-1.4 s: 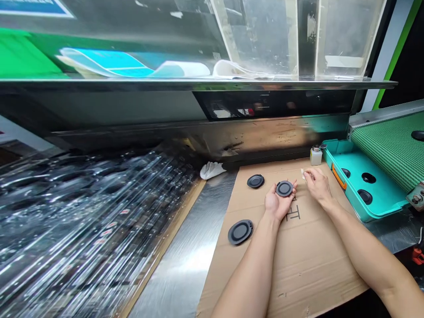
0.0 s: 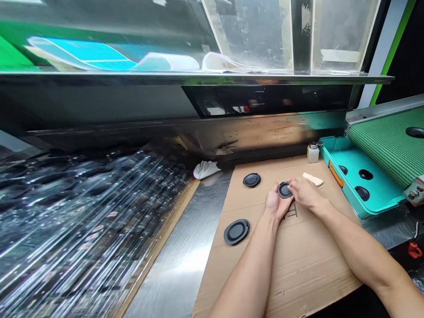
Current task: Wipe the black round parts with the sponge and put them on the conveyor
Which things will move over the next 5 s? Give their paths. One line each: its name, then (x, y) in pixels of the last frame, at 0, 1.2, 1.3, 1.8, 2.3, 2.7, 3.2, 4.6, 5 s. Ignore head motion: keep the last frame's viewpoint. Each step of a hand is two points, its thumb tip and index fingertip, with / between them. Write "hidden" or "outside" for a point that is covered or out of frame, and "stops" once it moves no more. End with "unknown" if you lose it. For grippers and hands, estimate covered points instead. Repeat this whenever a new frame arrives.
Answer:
black round plastic part: (285, 190) (278, 186) (277, 186) (280, 185) (284, 187) (283, 185) (289, 187) (285, 188) (279, 185)
cream half-round sponge: (313, 179) (313, 179) (301, 179) (276, 180) (291, 177) (288, 190) (290, 178) hidden (303, 184)
small white cloth: (290, 186) (303, 207) stops
left hand: (278, 182)/(290, 178) (266, 182)/(277, 175) (267, 182)/(277, 175) (274, 180)/(282, 172) (277, 180)/(283, 172) (276, 179)/(285, 173) (281, 180)/(290, 174) (280, 182)/(289, 175) (268, 181)/(280, 175)
right hand: (289, 189)/(289, 192) (302, 180)/(305, 181) (306, 181)/(307, 175) (282, 190)/(280, 185) (291, 184)/(291, 175) (291, 185)/(291, 184) (293, 179)/(295, 178) unknown

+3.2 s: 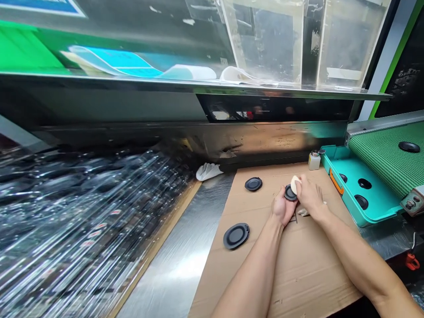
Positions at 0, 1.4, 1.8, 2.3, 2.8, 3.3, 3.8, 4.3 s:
black round plastic part: (291, 193) (287, 194) (281, 191) (291, 190) (290, 192) (276, 189) (282, 193) (289, 201)
cream half-round sponge: (295, 184) hidden (306, 190) stops
small white cloth: (305, 211) (305, 211) (305, 211) (288, 194) (291, 198) (297, 194) (300, 190) (294, 196)
left hand: (283, 186)/(293, 180) (282, 187)/(292, 181) (270, 186)/(283, 181) (284, 187)/(293, 183) (285, 187)/(295, 185) (265, 184)/(277, 181) (269, 184)/(285, 187) (284, 183)/(292, 193)

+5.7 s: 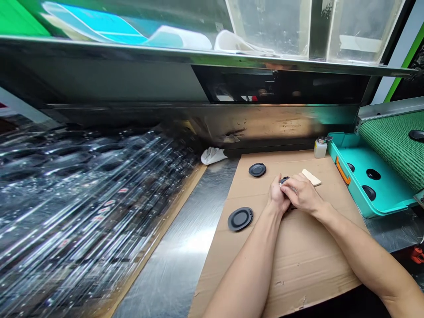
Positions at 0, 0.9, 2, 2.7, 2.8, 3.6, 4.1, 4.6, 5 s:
black round plastic part: (285, 182) (288, 184) (283, 176) (283, 176) (284, 174) (280, 173) (289, 174) (297, 175) (281, 172)
cream half-round sponge: (311, 178) (311, 178) (281, 180) (308, 172) (309, 172) (308, 167) stops
small white cloth: (282, 185) (295, 183) (315, 201) (315, 201) (315, 201) (296, 175) (293, 178) (304, 177) (319, 208)
left hand: (283, 174)/(289, 179) (275, 171)/(291, 176) (272, 169)/(286, 167) (274, 172)/(286, 167) (274, 170)/(288, 166) (274, 171)/(291, 170) (278, 169)/(297, 177) (286, 167)/(300, 181) (275, 169)/(293, 170)
right hand: (284, 187)/(284, 191) (294, 183)/(293, 187) (287, 185)/(284, 181) (307, 177)/(308, 173) (306, 177)/(307, 172) (298, 180)/(297, 184) (294, 182)/(293, 187) (304, 177)/(303, 179) (309, 177)/(312, 184)

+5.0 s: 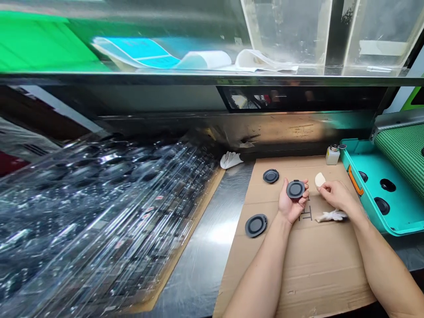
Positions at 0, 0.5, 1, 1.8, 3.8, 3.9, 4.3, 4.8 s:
black round plastic part: (295, 189) (297, 187) (300, 181) hidden (250, 228) stops
black round plastic part: hidden hidden hidden hidden (382, 159) (334, 171) (290, 189) (296, 189)
cream half-round sponge: (320, 180) (319, 181) (319, 181) (320, 181) hidden hidden (323, 177) (300, 183)
left hand: (287, 178)/(305, 180) (291, 182)/(302, 179) (306, 181)/(295, 174) (307, 187)/(307, 190) (385, 166)/(382, 156) (339, 173)/(335, 163) (292, 184)/(292, 182) (295, 181)/(304, 178)
right hand: (320, 187)/(323, 193) (318, 187)/(319, 179) stops

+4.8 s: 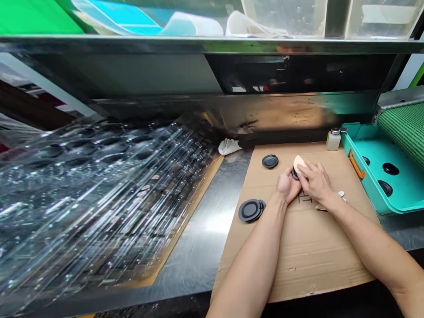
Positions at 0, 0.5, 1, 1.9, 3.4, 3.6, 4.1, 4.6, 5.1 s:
black round plastic part: (296, 173) (297, 175) (297, 173) (301, 179) (298, 170) (299, 168) (299, 168) (297, 169) (305, 176)
cream half-round sponge: (299, 164) (301, 167) (299, 171) (302, 170) (334, 166) stops
small white cloth: (331, 201) (331, 201) (331, 201) (331, 201) (330, 183) (322, 155) (333, 129) (305, 136) (304, 167)
left hand: (294, 165)/(304, 162) (295, 165)/(306, 164) (293, 162)/(305, 160) (294, 163)/(305, 164) (294, 164)/(300, 159) (294, 161)/(299, 158) (294, 158)/(300, 157) (290, 161)/(301, 158) (299, 159)/(310, 175)
right hand: (299, 177)/(295, 170) (300, 177)/(298, 169) (300, 176)/(300, 165) (304, 171)/(305, 161) (331, 182)/(331, 182) (329, 155)/(327, 156) (340, 130)/(338, 130) (317, 137)/(319, 135) (308, 169)/(306, 168)

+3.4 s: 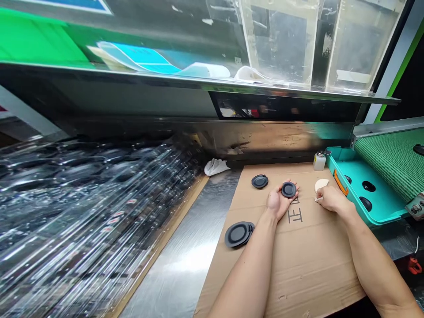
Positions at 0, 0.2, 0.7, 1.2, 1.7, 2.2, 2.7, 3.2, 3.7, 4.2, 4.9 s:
black round plastic part: (288, 189) (289, 187) (289, 187) (287, 188) (295, 194) (298, 198) (295, 196) (291, 192) (292, 194) (297, 197) (294, 195)
small white cloth: (319, 200) (308, 174) (315, 151) (289, 159) (292, 186) (302, 190) (304, 188) (294, 195) (302, 193) (309, 187) (307, 189)
left hand: (284, 184)/(289, 179) (285, 180)/(289, 177) (285, 178)/(290, 177) (281, 181)/(291, 178) (289, 179)/(300, 193) (295, 182)/(301, 198) (286, 180)/(299, 193) (281, 178)/(296, 194) (285, 179)/(297, 195) (293, 182)/(300, 198) (291, 182)/(297, 193)
right hand: (319, 200)/(319, 199) (317, 174)/(315, 175) (324, 152)/(323, 152) (306, 159)/(307, 157) (298, 188)/(296, 187) (300, 190)/(300, 193) (300, 188)/(297, 188) (291, 198)/(288, 201) (297, 197)/(295, 200) (302, 190)/(301, 191) (301, 195)/(298, 197)

